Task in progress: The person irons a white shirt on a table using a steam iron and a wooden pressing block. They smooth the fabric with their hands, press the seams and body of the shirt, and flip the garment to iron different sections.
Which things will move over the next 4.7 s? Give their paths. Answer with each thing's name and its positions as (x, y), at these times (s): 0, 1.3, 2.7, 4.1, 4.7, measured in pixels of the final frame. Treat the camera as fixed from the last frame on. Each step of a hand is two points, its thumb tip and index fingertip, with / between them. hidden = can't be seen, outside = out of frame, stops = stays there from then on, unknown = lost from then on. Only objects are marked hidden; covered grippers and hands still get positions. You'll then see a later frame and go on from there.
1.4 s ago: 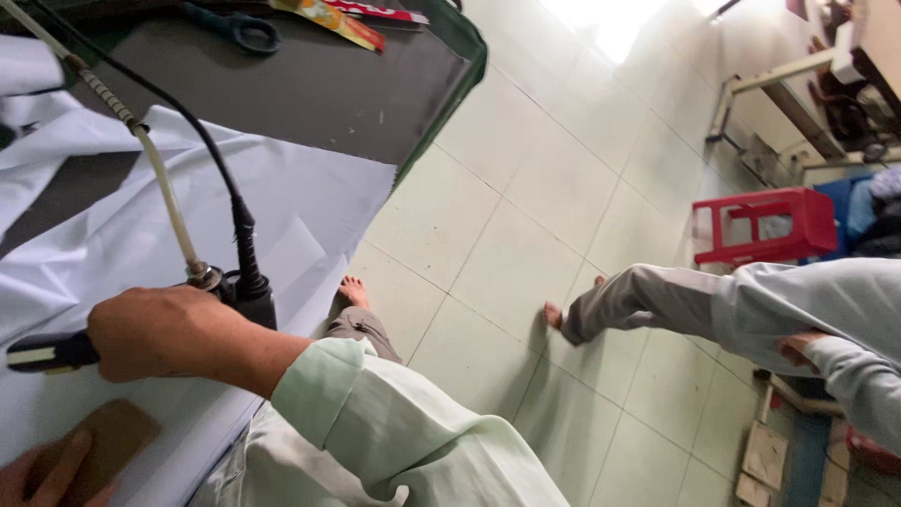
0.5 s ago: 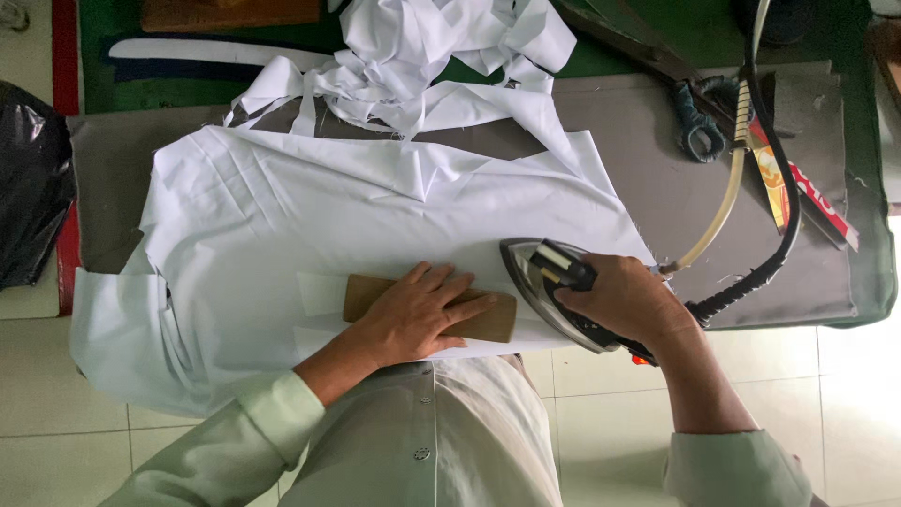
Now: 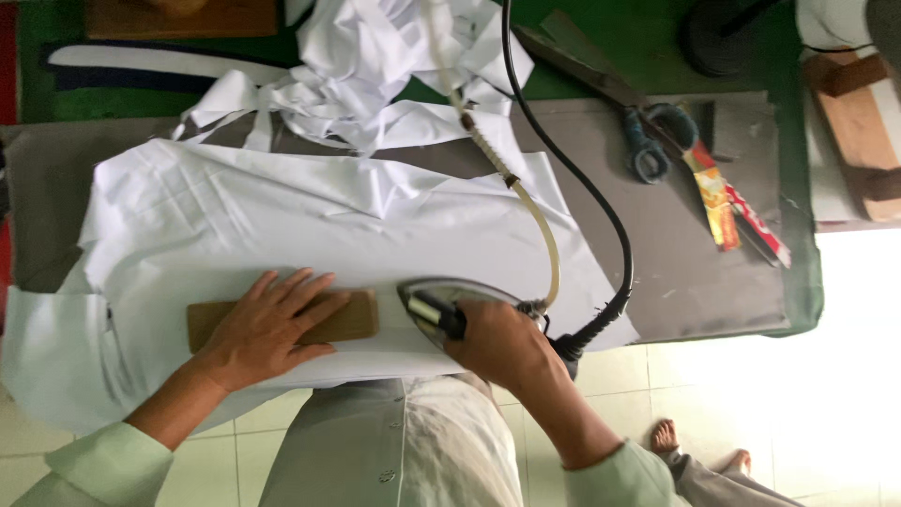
black steam iron: (479, 324) (517, 338) (294, 309) (709, 256) (721, 216)
wooden pressing block: (282, 321) (252, 333) outside (548, 339) (459, 325)
left hand: (335, 352)/(351, 298) (333, 306)/(319, 250) (212, 245)/(168, 191) (547, 357)/(584, 316) (467, 332)/(489, 283)
right hand: (448, 345)/(462, 334) (491, 362)/(505, 347) (251, 337)/(273, 321) (754, 197)/(734, 226) (769, 154)/(753, 185)

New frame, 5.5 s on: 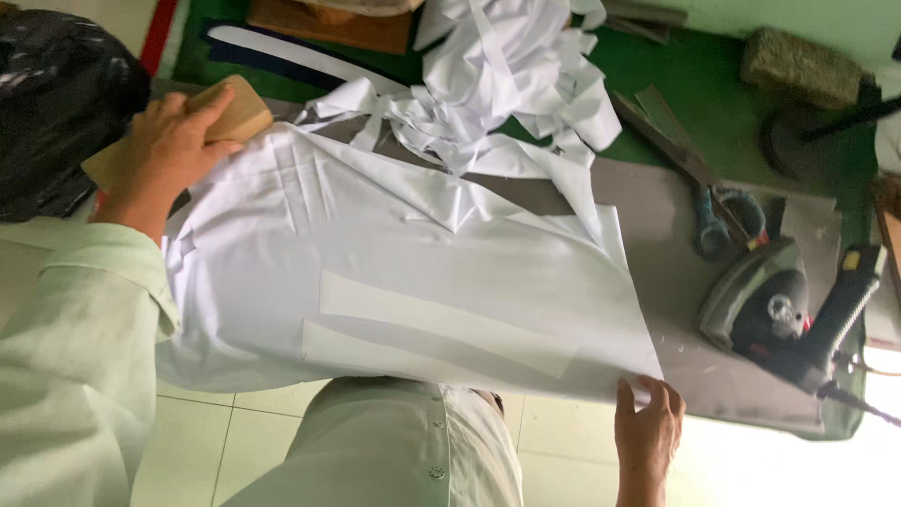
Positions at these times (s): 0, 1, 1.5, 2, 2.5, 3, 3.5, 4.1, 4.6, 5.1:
wooden pressing block: (179, 138) hidden hidden (148, 140) stops
white shirt fabric: (401, 268) (460, 283) (476, 331) (367, 118) (396, 252) (394, 252) (401, 280) (402, 270) (408, 282) (379, 279)
right hand: (623, 382)/(639, 378) (604, 334)/(613, 339) (716, 473)/(722, 462) (733, 304)/(743, 295) (610, 359)/(602, 349) (533, 269)/(569, 254) (572, 474)/(583, 470) (597, 324)/(610, 334) (625, 361)/(658, 358) (594, 292)/(603, 285)

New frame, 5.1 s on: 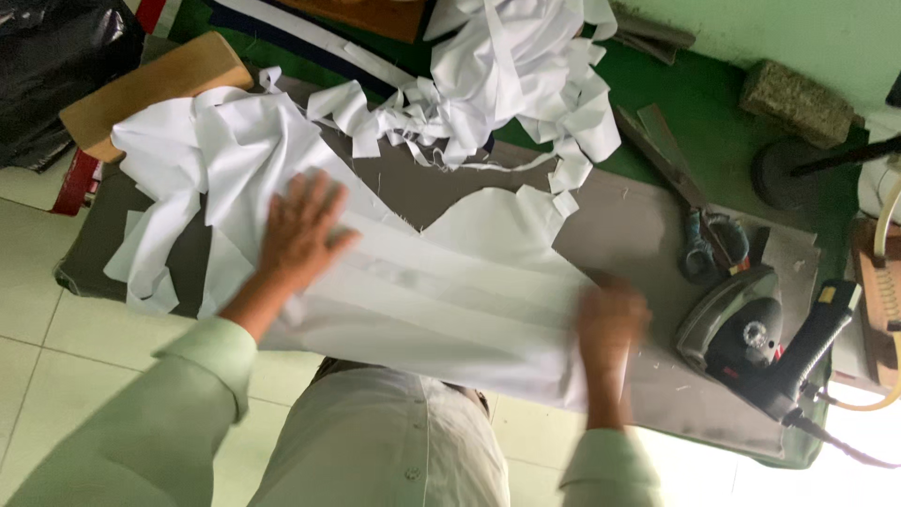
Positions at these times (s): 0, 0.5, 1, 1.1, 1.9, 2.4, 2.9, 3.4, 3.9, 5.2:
black steam iron: (757, 341) (757, 341) (763, 343) (758, 352) (468, 340) (325, 298) (347, 306) (510, 358) (392, 272) (476, 305)
left hand: (357, 237)/(346, 190) (435, 320)/(431, 266) (568, 439)/(600, 395) (537, 409)/(556, 371) (310, 316)/(268, 275) (221, 309)/(199, 283) (269, 291)/(255, 252) (337, 308)/(300, 261) (325, 243)/(309, 203) (410, 209)/(406, 172)
right hand: (586, 302)/(595, 296) (604, 373)/(608, 392) (800, 330)/(833, 344) (814, 309)/(796, 330) (414, 336)/(453, 342) (230, 281)/(295, 298) (275, 299)/(327, 310) (478, 361)/(506, 371) (328, 244)/(383, 262) (431, 284)/(464, 297)

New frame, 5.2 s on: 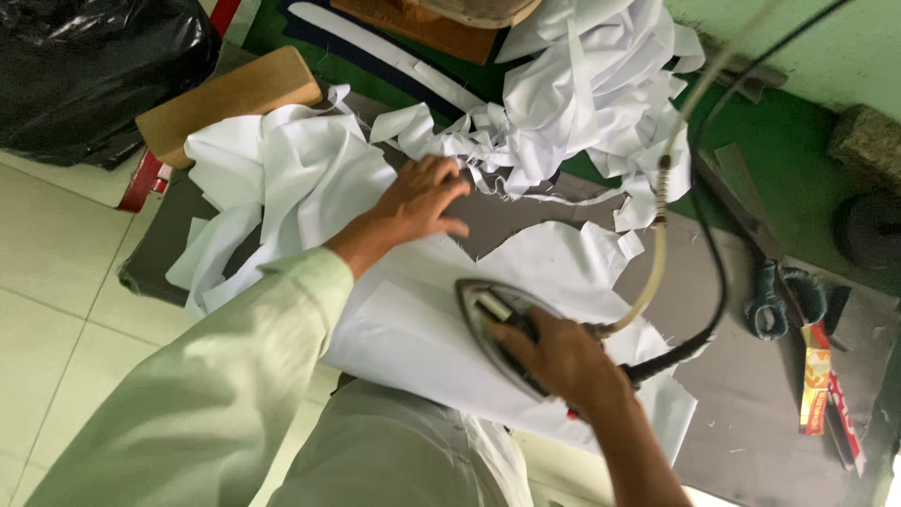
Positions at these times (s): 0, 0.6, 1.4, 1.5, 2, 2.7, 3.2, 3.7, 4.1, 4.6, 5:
black steam iron: (532, 342) (508, 308) (413, 240) (415, 246) (375, 297) (405, 301) (498, 330) (619, 365) (696, 373) (662, 370) (612, 392)
left hand: (465, 231)/(465, 192) (440, 194)/(428, 177) (366, 289)/(342, 246) (360, 288)/(341, 247) (324, 284)/(316, 251) (369, 274)/(362, 231) (382, 280)/(372, 241) (525, 307)/(530, 274) (561, 411)/(584, 393) outside/(608, 496) (401, 308)/(383, 257)
right hand: (493, 323)/(522, 334) (467, 287)/(506, 301) (361, 197)/(404, 212) (368, 209)/(402, 205) (336, 237)/(379, 264) (388, 233)/(413, 268) (522, 265)/(518, 305) (660, 311)/(634, 346) (718, 313)/(698, 360) (657, 326)/(669, 330) (579, 409)/(587, 390)

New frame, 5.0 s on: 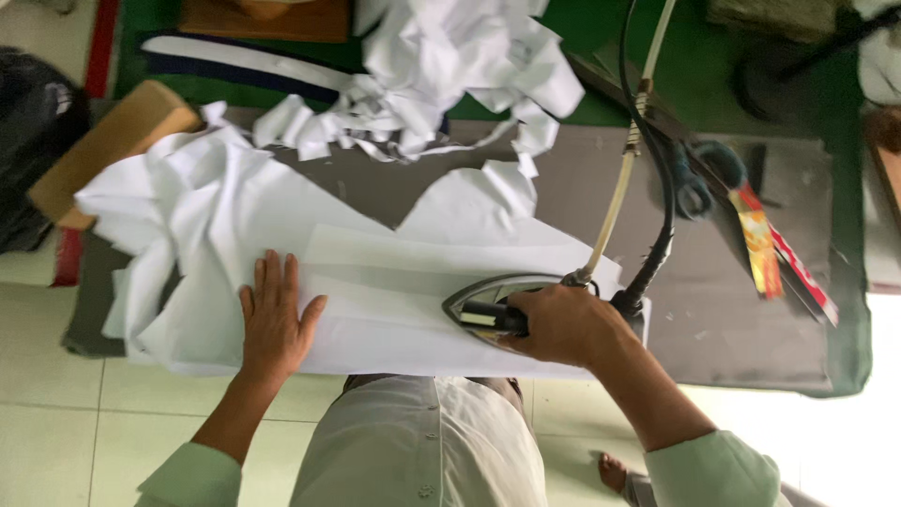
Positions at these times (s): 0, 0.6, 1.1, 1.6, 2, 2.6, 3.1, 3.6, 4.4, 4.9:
black steam iron: (532, 315) (335, 299) (340, 300) (522, 281) (576, 296) (386, 274) (323, 252) (461, 284) (578, 278) (533, 282)
wooden pressing block: (113, 149) (113, 149) (113, 149) (113, 149) (113, 149) (113, 149) (128, 141) (130, 148) (393, 255) (301, 260)
left hand: (325, 301)/(293, 259) (242, 286)/(227, 255) (251, 279)/(243, 243) (320, 259)/(296, 225) (326, 262)/(301, 227) (305, 247)/(277, 222) (155, 164)/(116, 105) (145, 167)/(65, 87) (423, 278)/(437, 237) (333, 276)/(336, 229)
right hand: (501, 341)/(512, 322) (301, 324)/(322, 314) (292, 300)/(326, 292) (507, 253)/(528, 262) (562, 266)/(580, 272) (350, 276)/(377, 265) (291, 240)/(313, 244) (431, 279)/(448, 267) (545, 295)/(567, 277) (510, 302)/(524, 288)

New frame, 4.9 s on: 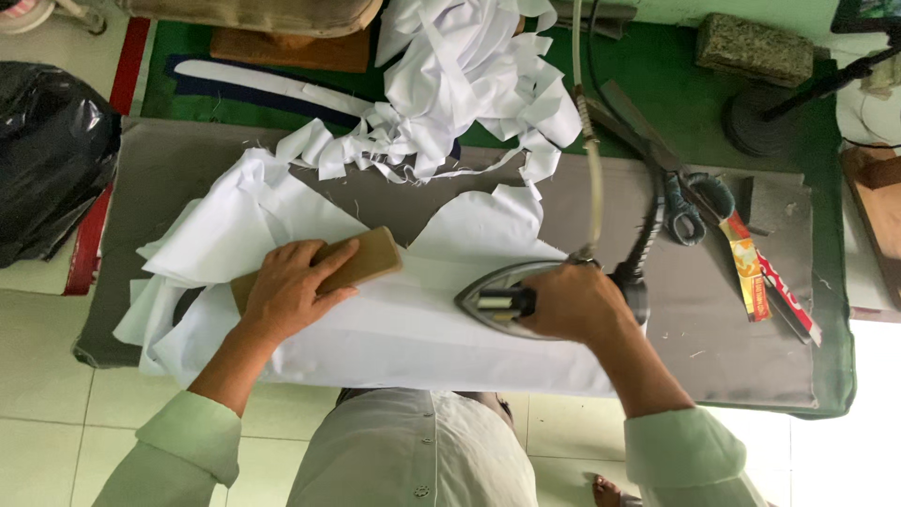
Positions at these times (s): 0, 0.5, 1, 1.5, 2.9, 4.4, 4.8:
black steam iron: (542, 300) (409, 313) (345, 336) (483, 334) (536, 347) (415, 274) (378, 251)
wooden pressing block: (317, 273) (245, 251) (245, 250) (288, 283) (347, 307) (271, 207) (271, 207)
left hand: (349, 290)/(354, 245) (285, 259)/(271, 211) (287, 257)/(271, 209) (322, 304)/(333, 260) (384, 325)/(387, 274) (336, 295)/(299, 254) (352, 328)/(312, 287)
right hand: (520, 319)/(533, 306) (379, 324)/(392, 324) (317, 343)/(327, 348) (455, 340)/(470, 328) (508, 363)/(522, 358) (384, 278)/(400, 270) (346, 252)/(368, 248)

